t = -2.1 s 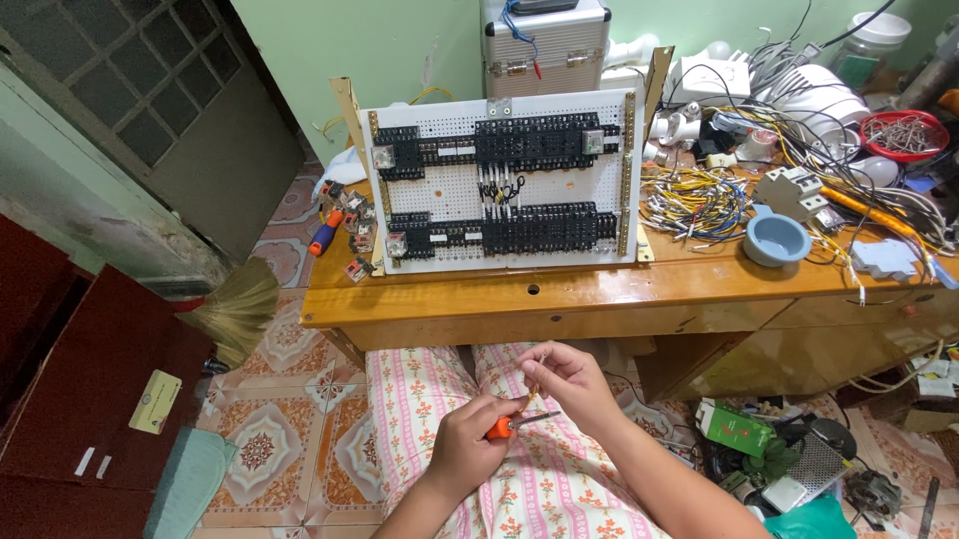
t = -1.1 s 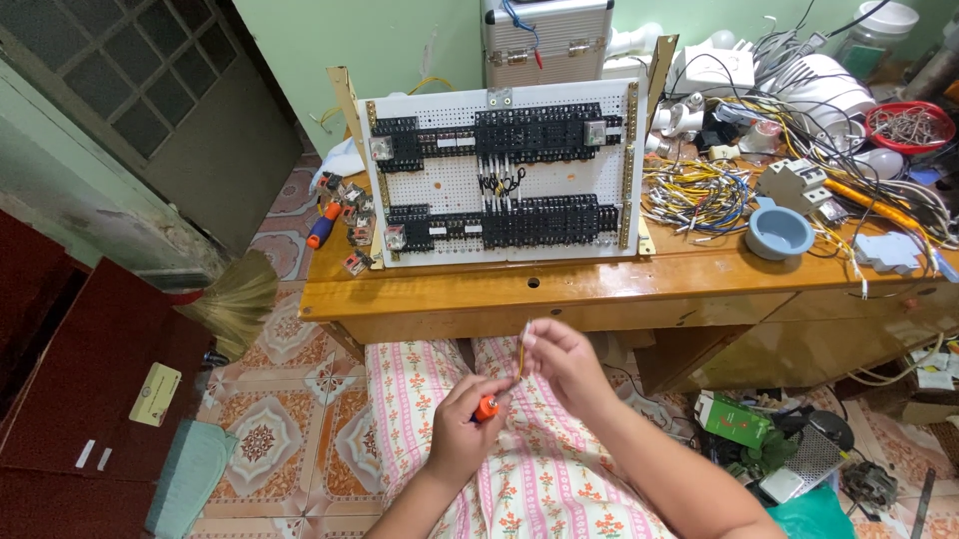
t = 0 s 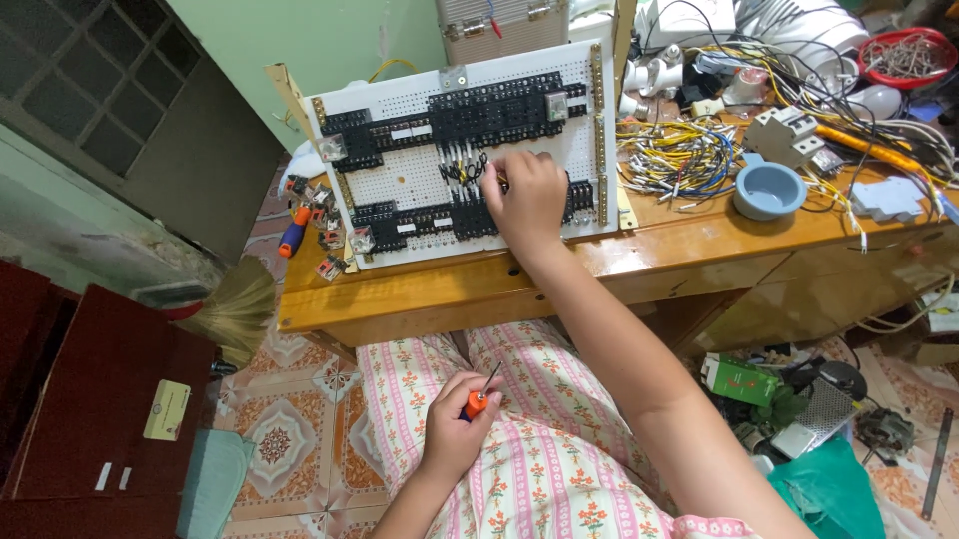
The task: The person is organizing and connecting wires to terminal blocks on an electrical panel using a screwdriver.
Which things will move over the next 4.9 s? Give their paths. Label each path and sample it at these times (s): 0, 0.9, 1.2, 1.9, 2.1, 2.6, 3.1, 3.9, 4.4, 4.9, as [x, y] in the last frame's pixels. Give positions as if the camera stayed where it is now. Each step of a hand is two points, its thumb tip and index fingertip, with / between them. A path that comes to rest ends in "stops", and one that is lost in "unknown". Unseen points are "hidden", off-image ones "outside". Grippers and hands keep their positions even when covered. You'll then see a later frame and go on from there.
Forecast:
orange and blue screwdriver: [477, 403] [476, 401] [473, 402] [438, 347] [410, 276] [435, 178] [454, 166] hidden hidden hidden
left hand: [497, 395]/[500, 380] [497, 395]/[501, 383] [493, 394]/[497, 383] [449, 361]/[437, 342] [414, 298]/[399, 279] [439, 187]/[436, 177] [447, 170]/[449, 164] [477, 144]/[502, 129] [486, 161]/[500, 111] [483, 169]/[487, 125]
right hand: [493, 168]/[497, 171] [487, 166]/[485, 168] [489, 166]/[491, 178] [491, 174]/[483, 172] [493, 171]/[488, 167] [491, 171]/[487, 166] [491, 172]/[481, 147] [493, 175]/[490, 175] [490, 168]/[497, 179] [499, 164]/[498, 177]

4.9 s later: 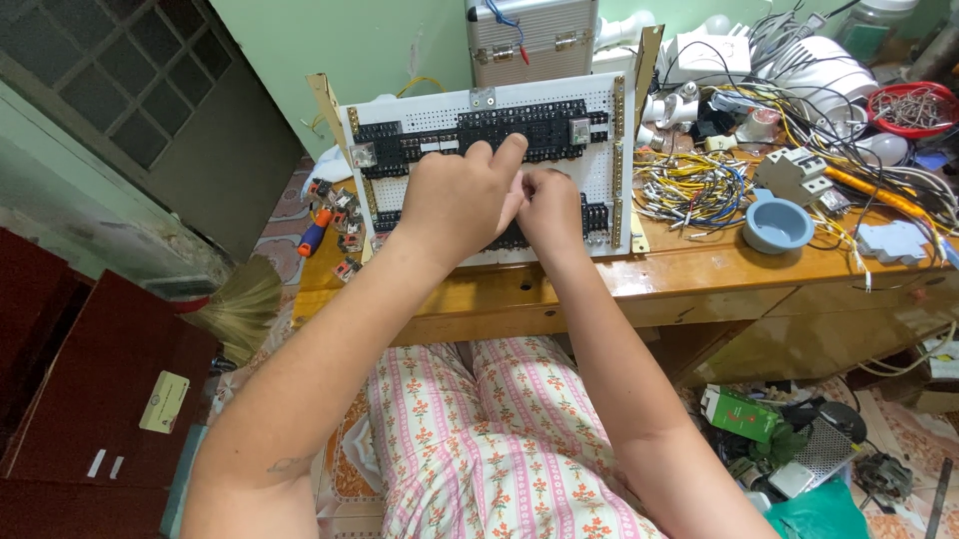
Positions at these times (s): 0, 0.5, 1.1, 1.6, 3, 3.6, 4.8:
left hand: [508, 185]/[515, 145] [503, 185]/[516, 123] [518, 161]/[484, 85] [510, 159]/[479, 86] [500, 166]/[480, 91] [507, 169]/[498, 105] [511, 195]/[512, 164]

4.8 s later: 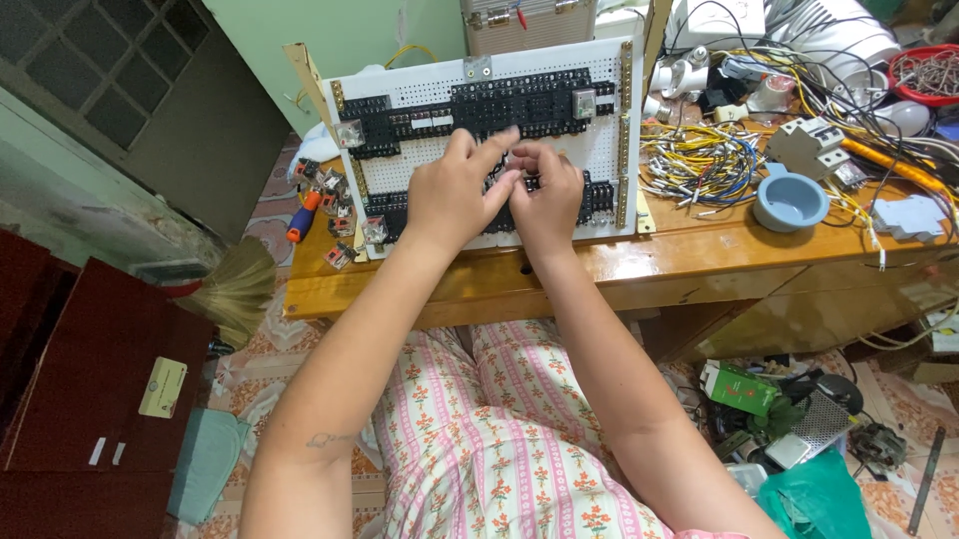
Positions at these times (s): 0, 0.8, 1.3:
left hand: [510, 176]/[511, 142] [491, 171]/[487, 168] [491, 172]/[486, 168]

